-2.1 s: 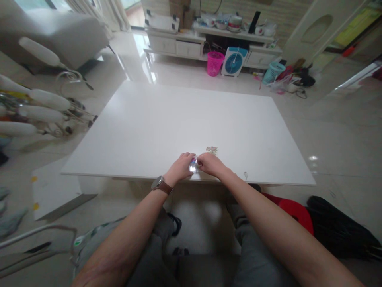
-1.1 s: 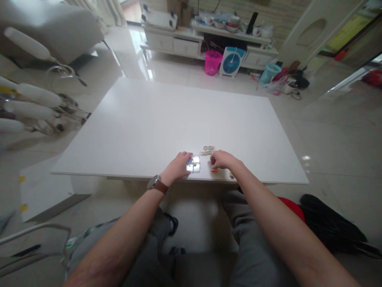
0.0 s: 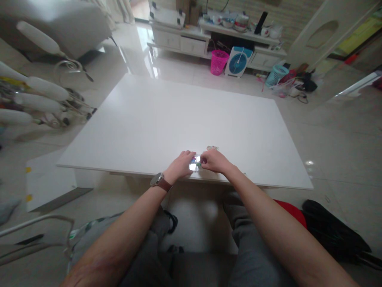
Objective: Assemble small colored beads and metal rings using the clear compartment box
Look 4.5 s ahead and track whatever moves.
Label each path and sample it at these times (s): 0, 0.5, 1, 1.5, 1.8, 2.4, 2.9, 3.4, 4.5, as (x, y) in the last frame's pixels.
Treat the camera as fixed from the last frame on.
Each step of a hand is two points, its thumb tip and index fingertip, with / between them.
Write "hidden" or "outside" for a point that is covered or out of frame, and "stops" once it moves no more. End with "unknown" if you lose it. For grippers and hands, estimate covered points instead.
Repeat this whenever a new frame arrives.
small yellow bead: (216, 171) (216, 171) (216, 171) (216, 167) (215, 163) (200, 165) stops
small orange bead: (217, 171) (217, 171) (217, 171) (217, 171) (217, 171) (217, 171) (217, 171) (217, 171) (201, 166)
right hand: (204, 164)/(202, 165) (203, 164)/(201, 164) (219, 163)/(217, 163) (219, 166)/(216, 166) (218, 162)/(215, 163) (202, 167)/(201, 169) (200, 166)/(199, 168) (216, 166)/(215, 166) (203, 166)/(201, 167)

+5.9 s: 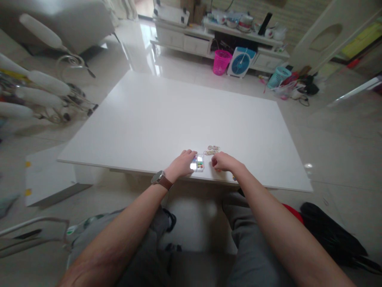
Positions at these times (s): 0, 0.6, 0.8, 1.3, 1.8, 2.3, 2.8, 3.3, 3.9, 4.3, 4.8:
small red-orange bead: (220, 171) (220, 171) (220, 171) (220, 171) (220, 171) (219, 170) (200, 166) (201, 166) stops

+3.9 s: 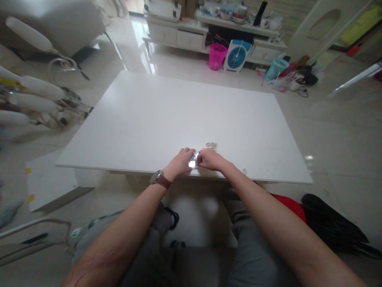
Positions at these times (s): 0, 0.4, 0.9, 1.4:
right hand: (199, 164)/(198, 166) (206, 153)/(204, 153) (217, 151)/(214, 148) (228, 133)/(227, 126)

